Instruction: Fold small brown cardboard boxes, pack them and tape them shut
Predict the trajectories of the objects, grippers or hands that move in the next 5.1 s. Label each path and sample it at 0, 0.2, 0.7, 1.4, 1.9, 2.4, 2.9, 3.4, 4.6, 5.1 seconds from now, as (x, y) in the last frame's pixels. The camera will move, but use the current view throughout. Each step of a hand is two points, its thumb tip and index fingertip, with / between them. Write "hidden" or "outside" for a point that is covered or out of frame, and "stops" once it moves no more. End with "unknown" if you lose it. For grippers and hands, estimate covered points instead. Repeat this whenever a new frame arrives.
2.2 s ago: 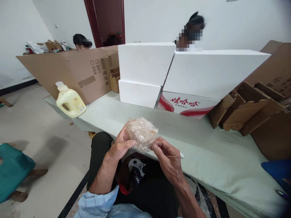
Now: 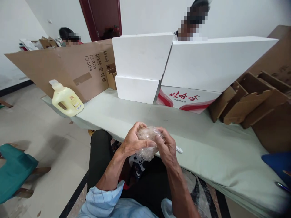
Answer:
crumpled ball of clear tape: (149, 140) (151, 136) (153, 137) (152, 139) (151, 139) (155, 124) (163, 107) stops
small brown cardboard box: (112, 79) (112, 79) (112, 79) (112, 79) (112, 79) (112, 79) (112, 79) (112, 79) (112, 79) (116, 75)
left hand: (155, 142)/(145, 126) (154, 146)/(147, 125) (152, 139)/(146, 123) (148, 131)/(148, 123) (144, 128)/(149, 123) (138, 125)/(137, 119) (133, 131)/(134, 128) (134, 132)/(135, 129) (115, 92)/(113, 90) (117, 80)/(116, 78)
right hand: (160, 133)/(155, 131) (162, 130)/(157, 130) (164, 125)/(164, 137) (167, 130)/(159, 137) (153, 138)/(155, 132) (160, 124)/(161, 125) (164, 107)/(166, 108) unknown

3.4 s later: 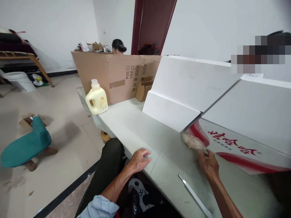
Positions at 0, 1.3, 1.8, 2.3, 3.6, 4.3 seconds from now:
small brown cardboard box: (143, 92) (143, 92) (147, 92) (136, 108) (136, 174) (184, 203)
left hand: (150, 160)/(151, 155) (139, 105)/(139, 102) (146, 94)/(145, 92) (124, 107)/(124, 110) unknown

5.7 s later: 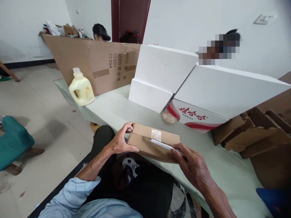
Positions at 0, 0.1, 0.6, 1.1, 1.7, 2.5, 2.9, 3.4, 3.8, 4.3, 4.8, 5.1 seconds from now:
white utility knife: (164, 145) (163, 145) (164, 146) (163, 143) (189, 150) (181, 146) (190, 158) (190, 160) stops
left hand: (138, 150)/(132, 132) (138, 151)/(131, 133) (139, 151)/(135, 132) (139, 151)/(136, 131) (138, 149)/(135, 130) (138, 150)/(138, 129) (139, 147)/(140, 128) (142, 141)/(146, 137) (143, 149)/(145, 142) (152, 147)/(150, 144) (156, 139)/(157, 140) (156, 137)/(158, 140)
right hand: (174, 149)/(173, 152) (173, 149)/(172, 151) (174, 149)/(171, 150) (170, 146)/(169, 149) (202, 158)/(200, 160) (196, 151)/(191, 153) (193, 160)/(193, 161) (176, 154)/(178, 145) (164, 156)/(168, 148) (165, 150)/(166, 145) (168, 143)/(166, 138) (168, 143)/(166, 138)

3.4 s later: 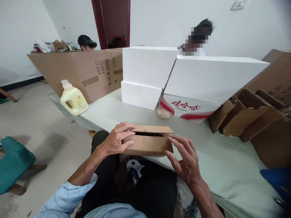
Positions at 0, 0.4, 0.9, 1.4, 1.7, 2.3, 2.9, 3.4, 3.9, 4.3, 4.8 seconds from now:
small brown cardboard box: (148, 140) (149, 144) (150, 142) (151, 141) (151, 141) (151, 140) (145, 150) (145, 150) (145, 152) (143, 152) (144, 155)
strip of clear tape: hidden hidden hidden hidden hidden hidden hidden hidden (143, 141) (144, 132) (148, 114)
left hand: (134, 140)/(137, 136) (135, 148)/(137, 141) (144, 144)/(142, 142) (147, 136)/(149, 137) (147, 134)/(150, 136) (150, 139)/(153, 138) (141, 146)/(141, 146) (146, 144)/(144, 147) (146, 139)/(140, 144) (145, 132)/(141, 135) (148, 111)/(146, 114)
right hand: (167, 147)/(167, 138) (156, 151)/(159, 143) (156, 145)/(156, 140) (159, 138)/(156, 134) (159, 137)/(156, 134) (161, 136)/(158, 139) (159, 153)/(158, 144) (158, 152)/(158, 144) (158, 153)/(158, 145) (158, 154)/(157, 149) (160, 160)/(158, 154)

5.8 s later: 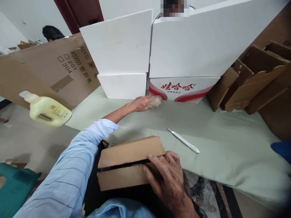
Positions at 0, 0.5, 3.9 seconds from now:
small brown cardboard box: (130, 163) (127, 151) hidden
right hand: (149, 161)/(146, 157) (145, 146)/(144, 139) unknown

